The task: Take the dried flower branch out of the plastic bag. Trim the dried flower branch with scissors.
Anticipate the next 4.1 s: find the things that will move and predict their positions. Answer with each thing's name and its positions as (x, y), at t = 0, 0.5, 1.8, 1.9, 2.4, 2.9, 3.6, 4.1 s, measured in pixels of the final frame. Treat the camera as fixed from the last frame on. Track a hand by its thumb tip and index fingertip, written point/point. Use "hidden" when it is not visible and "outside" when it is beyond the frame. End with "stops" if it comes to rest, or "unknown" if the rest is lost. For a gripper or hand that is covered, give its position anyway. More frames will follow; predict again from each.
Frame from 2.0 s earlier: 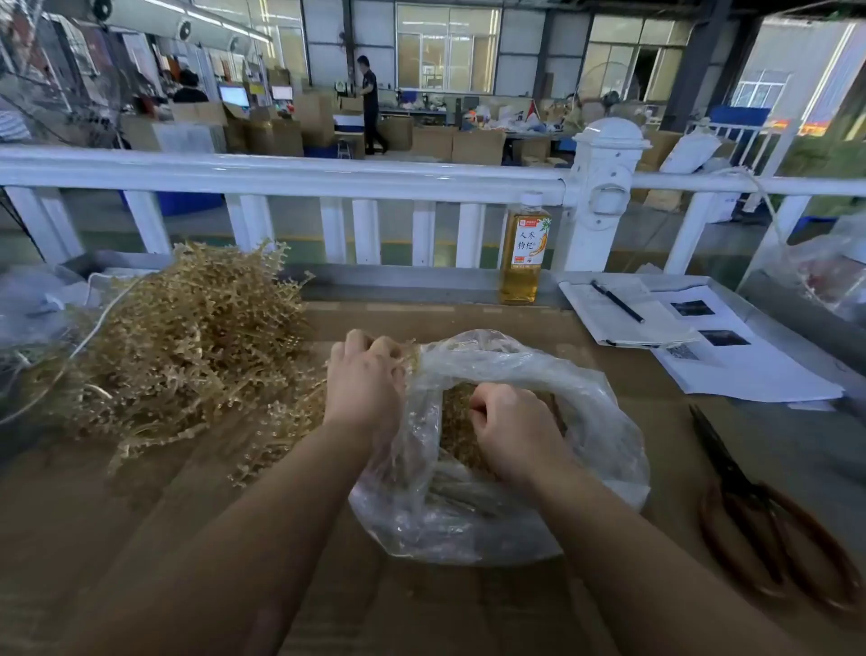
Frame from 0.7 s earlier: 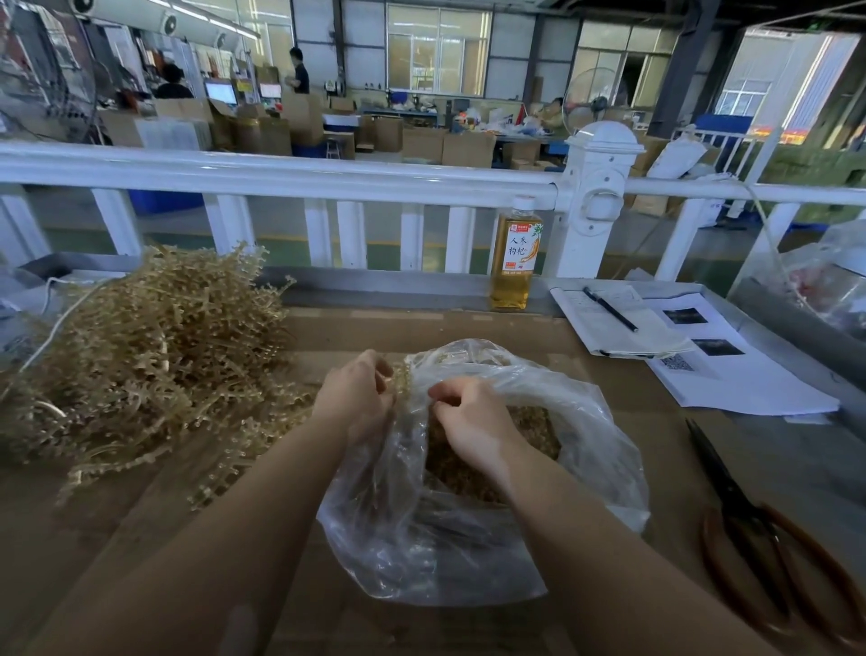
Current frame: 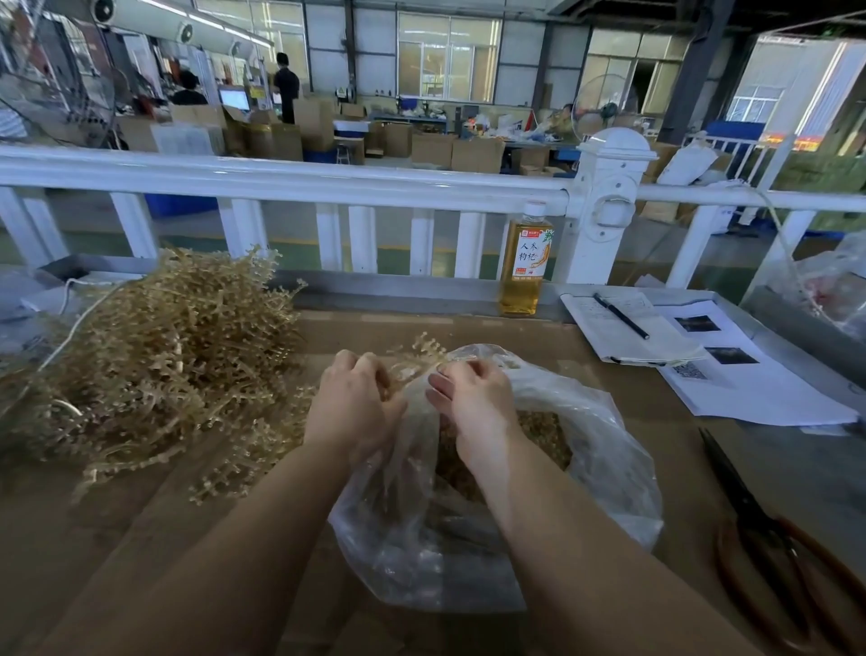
golden dried flower branch: (418, 363) (478, 355) (452, 389) (455, 389) (464, 398) (453, 366) (459, 391) (441, 411)
scissors with red-brown handles: (760, 527) (760, 527) (645, 427) (597, 412) (503, 435) (480, 404) (526, 402) (524, 393)
left hand: (399, 386)/(388, 380) (455, 366)/(413, 343) (478, 414)/(458, 409) (478, 411)/(459, 405) (508, 445)/(509, 428) (471, 402)/(488, 399) (470, 397)/(466, 392) (470, 405)/(441, 403)
right hand: (454, 366)/(447, 363) (509, 368)/(507, 364) (618, 347)/(610, 351) (558, 341)/(553, 355) (492, 378)/(481, 365) (466, 438)/(479, 369) (494, 406)/(513, 374) (491, 394)/(505, 367)

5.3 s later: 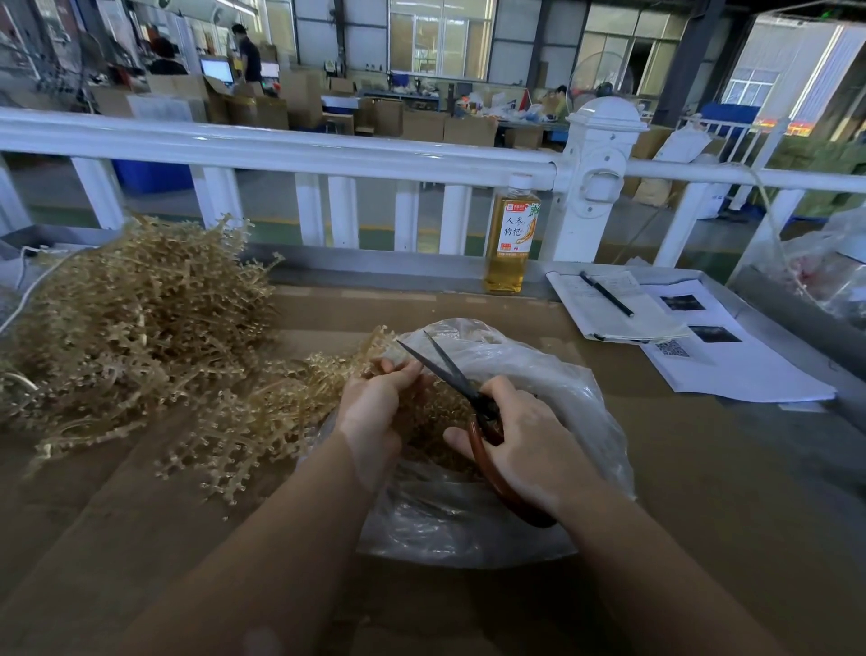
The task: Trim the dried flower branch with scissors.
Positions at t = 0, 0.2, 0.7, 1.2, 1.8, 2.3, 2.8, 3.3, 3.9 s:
golden dried flower branch: (406, 379) (406, 380) (401, 375) (398, 374) (394, 370) (395, 368) (398, 367) (406, 375) (421, 409)
left hand: (425, 366)/(400, 369) (421, 371)/(404, 367) (423, 379)/(400, 378) (425, 378)/(402, 379) (436, 377)/(416, 365) (442, 381)/(422, 364) (444, 380)/(423, 367) (452, 389)/(440, 373) (408, 376)/(403, 343)
right hand: (442, 428)/(473, 403) (444, 429)/(473, 404) (441, 431)/(468, 407) (444, 428)/(473, 410) (453, 423)/(479, 410) (454, 426)/(480, 412) (455, 424)/(482, 410) (458, 422)/(485, 415) (454, 435)/(483, 421)

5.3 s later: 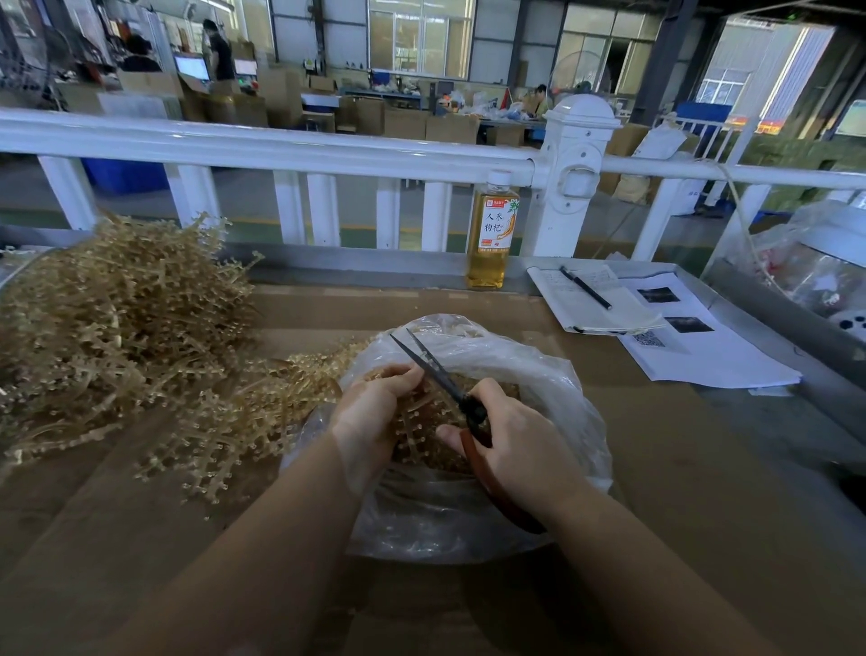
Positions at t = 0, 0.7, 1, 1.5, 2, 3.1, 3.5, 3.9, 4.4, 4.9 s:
golden dried flower branch: (413, 417) (416, 421) (416, 417) (417, 416) (439, 390) (418, 376) (403, 367) (403, 367) (394, 370) (396, 373)
scissors with red-brown handles: (474, 418) (478, 420) (476, 416) (477, 418) (491, 391) (482, 412) (483, 421) stops
left hand: (425, 375)/(426, 372) (431, 381)/(433, 378) (434, 382)/(436, 380) (436, 381)/(434, 380) (433, 351)/(437, 369) (431, 398)/(394, 374) (417, 386)/(384, 372) (419, 385)/(391, 362) (423, 390)/(391, 371) (430, 395)/(402, 373)
right hand: (437, 424)/(466, 411) (438, 429)/(469, 414) (439, 423)/(469, 410) (438, 426)/(465, 409) (460, 394)/(464, 373) (440, 422)/(464, 404) (446, 436)/(467, 411) (445, 436)/(468, 413) (446, 437)/(472, 419) (448, 438)/(477, 420)

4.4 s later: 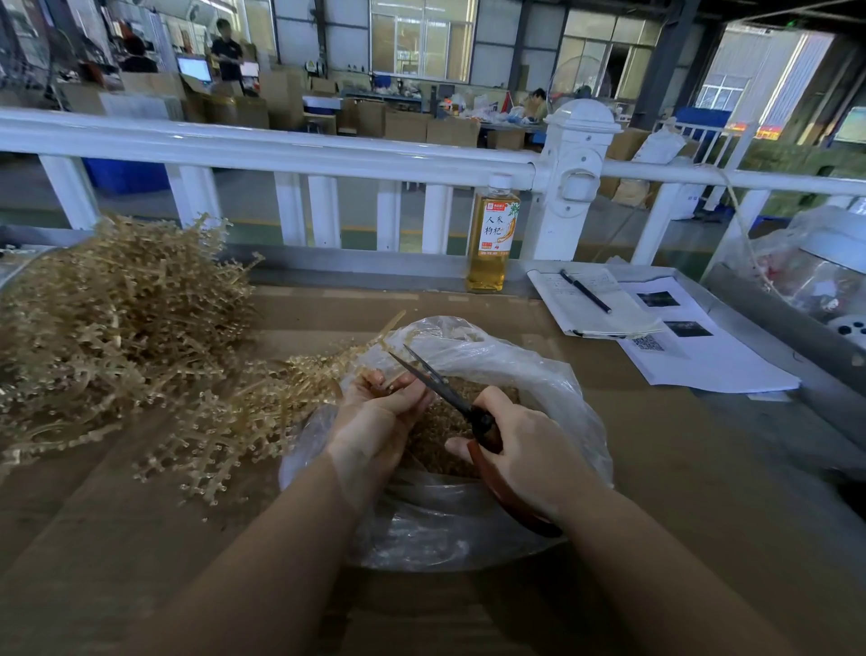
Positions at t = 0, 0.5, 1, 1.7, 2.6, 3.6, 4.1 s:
golden dried flower branch: (392, 372) (394, 376) (394, 374) (436, 383) (443, 386) (419, 374) (421, 379)
left hand: (422, 392)/(390, 374) (429, 398)/(401, 375) (432, 400)/(404, 380) (428, 377)/(420, 380) (430, 386)/(421, 363) (421, 366)/(413, 363) (416, 374)/(409, 374)
right hand: (444, 440)/(471, 422) (446, 441)/(476, 424) (441, 438)/(467, 421) (452, 427)/(481, 419) (450, 423)/(476, 415) (456, 423)/(484, 417) (439, 428)/(466, 415)

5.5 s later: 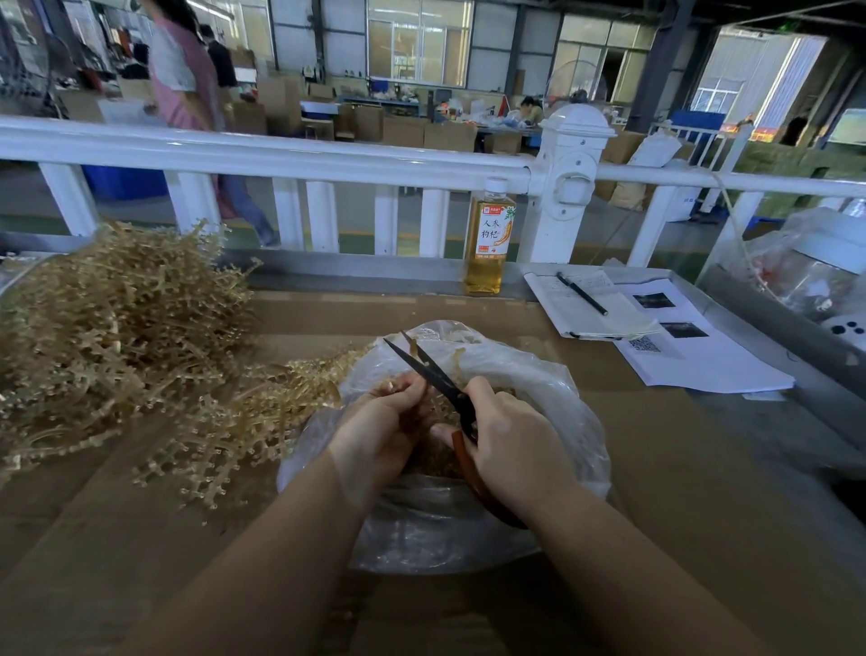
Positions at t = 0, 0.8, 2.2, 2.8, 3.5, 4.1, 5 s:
scissors with red-brown handles: (467, 415) (481, 421) (481, 429) (475, 431) (477, 436) stops
left hand: (429, 385)/(419, 386) (423, 410)/(435, 376) (418, 380)/(409, 383) (410, 387)/(408, 367) (408, 386)/(405, 372) (416, 392)/(400, 385) (422, 391)/(406, 381)
right hand: (432, 420)/(461, 399) (445, 426)/(470, 412) (442, 431)/(466, 419) (440, 441)/(465, 420) (440, 446)/(462, 419) (437, 443)/(466, 428) (441, 442)/(467, 429)

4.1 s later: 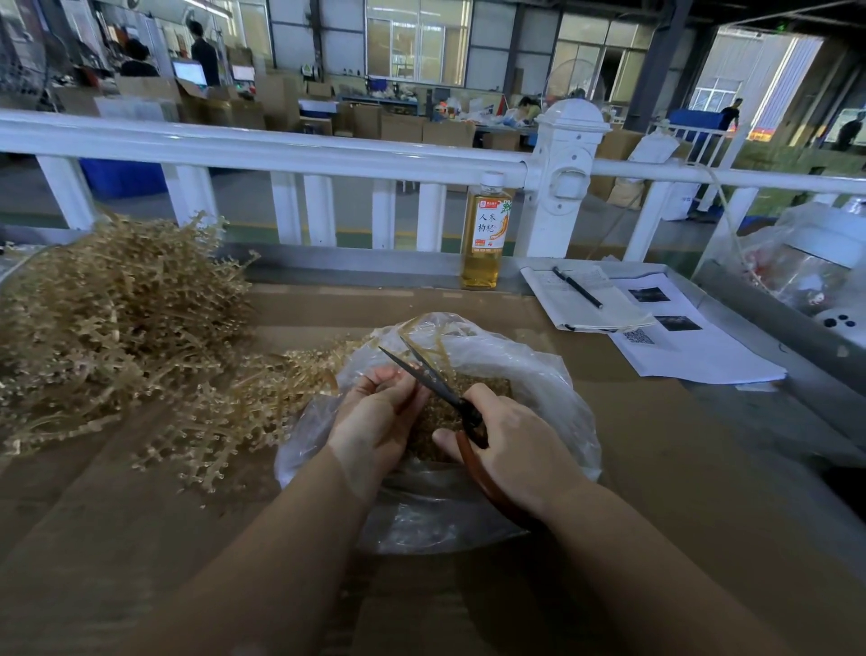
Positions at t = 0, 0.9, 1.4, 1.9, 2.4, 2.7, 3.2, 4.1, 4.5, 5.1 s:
golden dried flower branch: (419, 361) (421, 363) (422, 364) (421, 365) (425, 367) (426, 368) (421, 374) (427, 380) (421, 393) (427, 397)
left hand: (412, 381)/(397, 374) (418, 379)/(403, 370) (419, 385)/(417, 370) (423, 382)/(415, 376) (426, 392)/(427, 381) (425, 390)/(430, 379) (429, 393)/(425, 365) (411, 372)/(406, 364) (407, 367)/(406, 370) (412, 378)/(398, 374)

